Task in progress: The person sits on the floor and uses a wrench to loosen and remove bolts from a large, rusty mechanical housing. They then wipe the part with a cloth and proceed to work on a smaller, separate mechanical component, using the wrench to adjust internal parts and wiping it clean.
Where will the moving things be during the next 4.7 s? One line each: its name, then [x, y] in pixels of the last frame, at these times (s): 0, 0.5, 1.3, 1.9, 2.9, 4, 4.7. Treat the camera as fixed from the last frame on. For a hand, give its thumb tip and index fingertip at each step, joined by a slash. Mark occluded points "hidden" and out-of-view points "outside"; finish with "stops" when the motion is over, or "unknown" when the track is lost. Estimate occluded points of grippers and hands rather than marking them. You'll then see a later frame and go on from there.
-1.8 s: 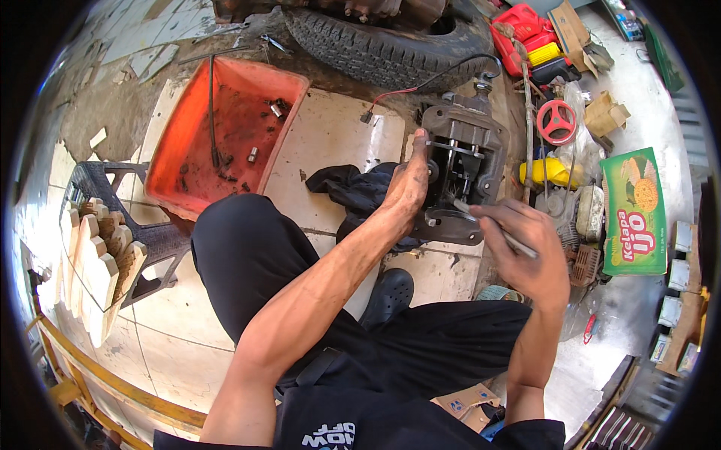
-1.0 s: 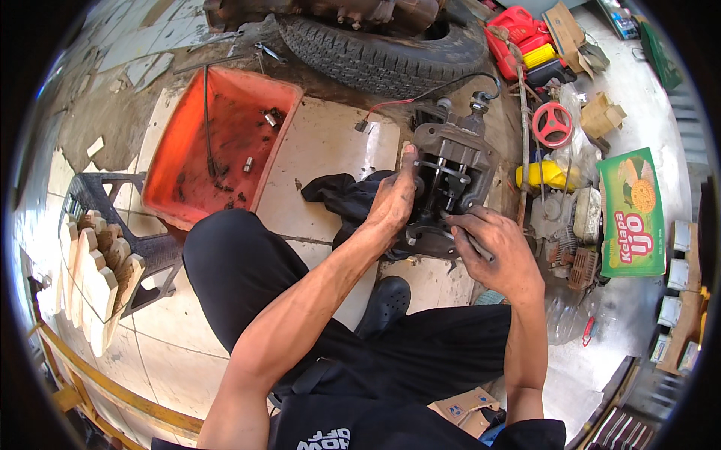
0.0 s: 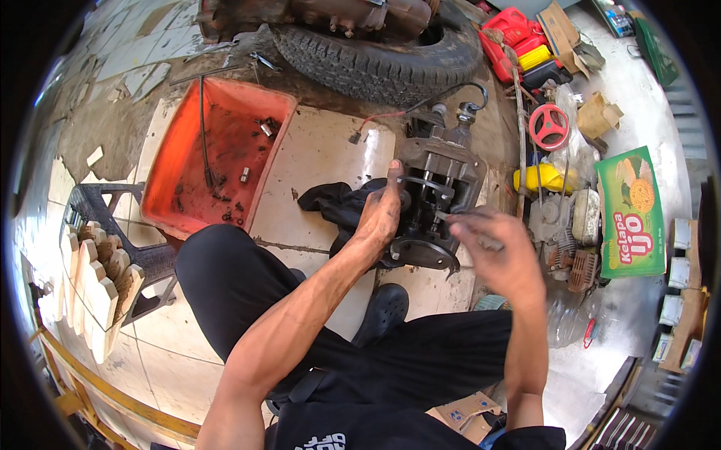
metal gearbox cover with shift lever and forks: [435, 200] [434, 197] [434, 201] [421, 193] [419, 190] [434, 186] [432, 181]
small thin-handled brush: [473, 233] [459, 251] [447, 251] [436, 235] [440, 233] [447, 221] [473, 219]
left hand: [391, 161]/[416, 202] [387, 162]/[421, 187] [390, 167]/[408, 193] [373, 157]/[420, 181] [373, 163]/[414, 183] [381, 157]/[424, 170] [381, 150]/[428, 160]
right hand: [447, 235]/[449, 229] [447, 252]/[444, 233] [426, 249]/[422, 233] [431, 239]/[425, 221] [431, 237]/[429, 222] [444, 229]/[438, 205] [481, 222]/[473, 202]

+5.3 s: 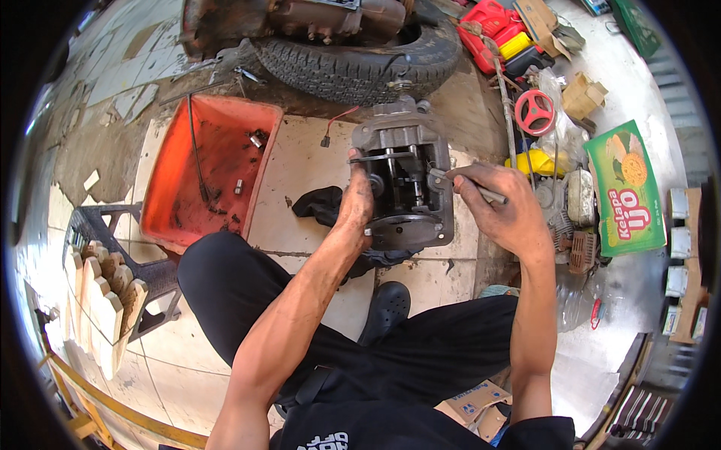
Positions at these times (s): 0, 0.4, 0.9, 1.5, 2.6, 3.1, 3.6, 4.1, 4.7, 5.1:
metal gearbox cover with shift lever and forks: [403, 180] [411, 186] [409, 187] [405, 187] [412, 190] [408, 195] [364, 200] [357, 228] [351, 225] [349, 221]
small thin-handled brush: [469, 186] [464, 206] [474, 239] [478, 234] [436, 234] [428, 228] [452, 195] [392, 219] [382, 214] [381, 230]
left hand: [355, 151]/[408, 161] [360, 155]/[406, 172] [357, 157]/[392, 175] [356, 152]/[399, 174] [368, 161]/[374, 214] [368, 163]/[370, 213] [323, 173]/[369, 180] [325, 219]/[347, 215] [324, 170]/[306, 171] [346, 174]/[321, 164]
right hand: [459, 184]/[459, 175] [459, 200]/[459, 199] [458, 228]/[461, 224] [459, 232]/[457, 224] [419, 238]/[415, 222] [412, 232]/[410, 222] [445, 193]/[436, 184] [380, 233]/[386, 221] [369, 220]/[373, 207] [365, 230]/[372, 222]

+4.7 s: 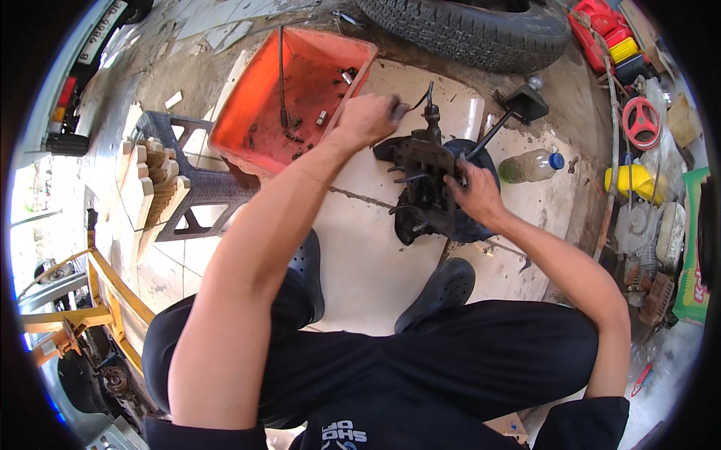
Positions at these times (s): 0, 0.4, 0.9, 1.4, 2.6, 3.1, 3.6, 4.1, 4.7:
metal gearbox cover with shift lever and forks: [426, 180] [426, 178] [422, 180] [450, 193] [456, 199] [459, 201] [459, 198] stops
small thin-handled brush: [463, 175] [456, 193] [449, 213] [484, 228] [423, 226] [434, 230] [441, 245] [441, 235] [439, 228]
left hand: [406, 114]/[388, 114] [431, 125]/[407, 113] [418, 124]/[397, 117] [435, 137]/[419, 136] [430, 182]/[451, 154] [430, 201]/[449, 157] [426, 203]/[436, 189] [430, 194]/[416, 192] [414, 165]/[408, 167]
right hand: [447, 179]/[454, 166] [441, 189]/[451, 183] [436, 222]/[446, 216] [475, 229]/[482, 223] [427, 212]/[432, 204] [445, 219]/[442, 218] [443, 232]/[452, 224] [446, 225]/[451, 218] [452, 215]/[444, 217]

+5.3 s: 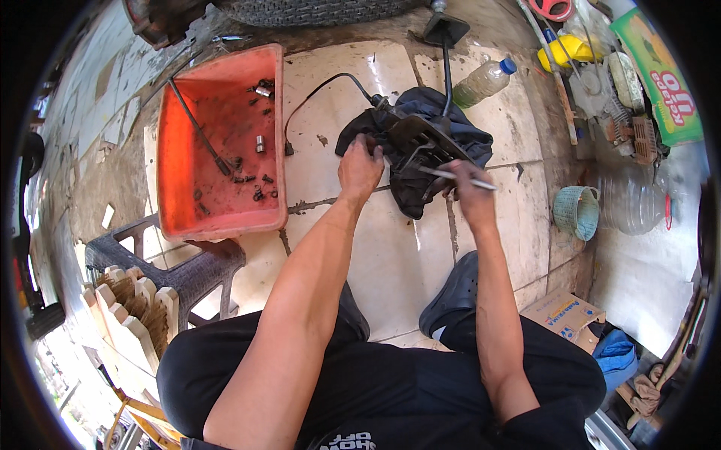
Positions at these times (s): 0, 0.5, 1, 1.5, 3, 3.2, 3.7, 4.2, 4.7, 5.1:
metal gearbox cover with shift lever and forks: [428, 142] [437, 150] [436, 152] [449, 153] [398, 149] [399, 145] [401, 141] [402, 144] [409, 156] [419, 160]
small thin-handled brush: [456, 178] [520, 183] [479, 197] hidden [495, 217] stops
dark navy cloth: [430, 130] [430, 130] [430, 130] [430, 130] [444, 170] [439, 166] [442, 161] [441, 163] [449, 178] [465, 185]
left hand: [382, 144]/[374, 145] [395, 176]/[383, 179] [388, 140]/[373, 134] [422, 139]/[423, 122] [384, 143]/[380, 121] [385, 142]/[379, 121] [392, 142]/[385, 122] [387, 141]/[389, 121] [389, 144]/[389, 126] [390, 146]/[385, 127]
right hand: [459, 161]/[444, 171] [534, 177]/[516, 173] [481, 198]/[483, 183] [469, 164]/[464, 167] [406, 203]/[413, 212] [410, 187]/[411, 199] [415, 170]/[404, 180] [404, 178]/[409, 192] [446, 219]/[438, 231] [457, 228]/[445, 229]

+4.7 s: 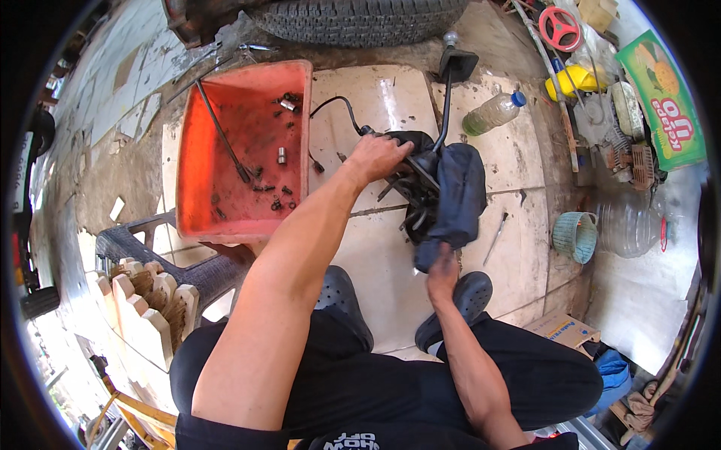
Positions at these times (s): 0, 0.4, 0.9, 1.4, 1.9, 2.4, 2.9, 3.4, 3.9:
metal gearbox cover with shift lever and forks: [419, 178] [430, 183] [428, 179] [432, 177] [439, 181] [448, 176] [442, 181] stops
dark navy cloth: [456, 200] [470, 208] [459, 209] [460, 215] [475, 209] [475, 203] [468, 205] [470, 220] [464, 223]
left hand: [402, 165]/[403, 148] [403, 167]/[398, 149] [407, 167]/[401, 151] [406, 165]/[408, 148] [416, 161]/[402, 144] [419, 139]/[403, 151] [384, 127]/[376, 141] [374, 189]/[369, 191] [386, 241]/[375, 246]
right hand: [451, 239]/[442, 250] [460, 248]/[449, 248] [411, 205]/[410, 217] [396, 232]/[400, 246] [437, 223]/[445, 214] [422, 221]/[431, 208] [430, 243]/[433, 229] [435, 243]/[432, 250] [472, 207]/[484, 202]

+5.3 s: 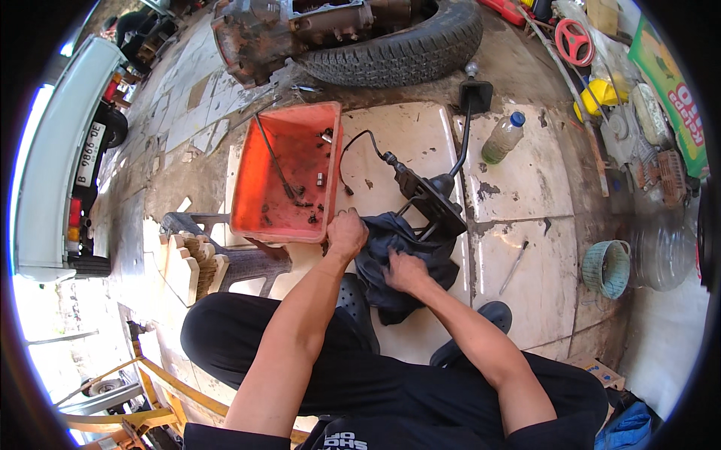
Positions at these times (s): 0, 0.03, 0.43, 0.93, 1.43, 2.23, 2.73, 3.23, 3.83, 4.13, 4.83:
metal gearbox cover with shift lever and forks: [430, 202] [430, 202] [430, 202] [430, 202] [430, 202] [419, 188] [420, 195] [423, 197] [419, 194] stops
dark navy cloth: [400, 261] [400, 263] [395, 251] [375, 252] [411, 249] [411, 245] [408, 253] [398, 254] [401, 259] [401, 259] [399, 253]
left hand: [359, 219]/[350, 216] [357, 217]/[349, 216] [363, 190]/[356, 193] [366, 211]/[354, 221] [418, 204]/[414, 192] [409, 213]/[408, 202] [398, 220]/[397, 211] [372, 216]/[369, 214] [403, 230]/[401, 206] [398, 228]/[395, 210] [399, 216]/[395, 203]
right hand: [383, 271]/[394, 250] [381, 272]/[390, 254] [368, 260]/[385, 242] [366, 240]/[379, 232] [460, 183]/[462, 186] [453, 192]/[458, 195] [449, 192]/[454, 198] [452, 191]/[455, 200] [451, 197]/[455, 203] [450, 196]/[453, 200] [450, 191]/[454, 199]

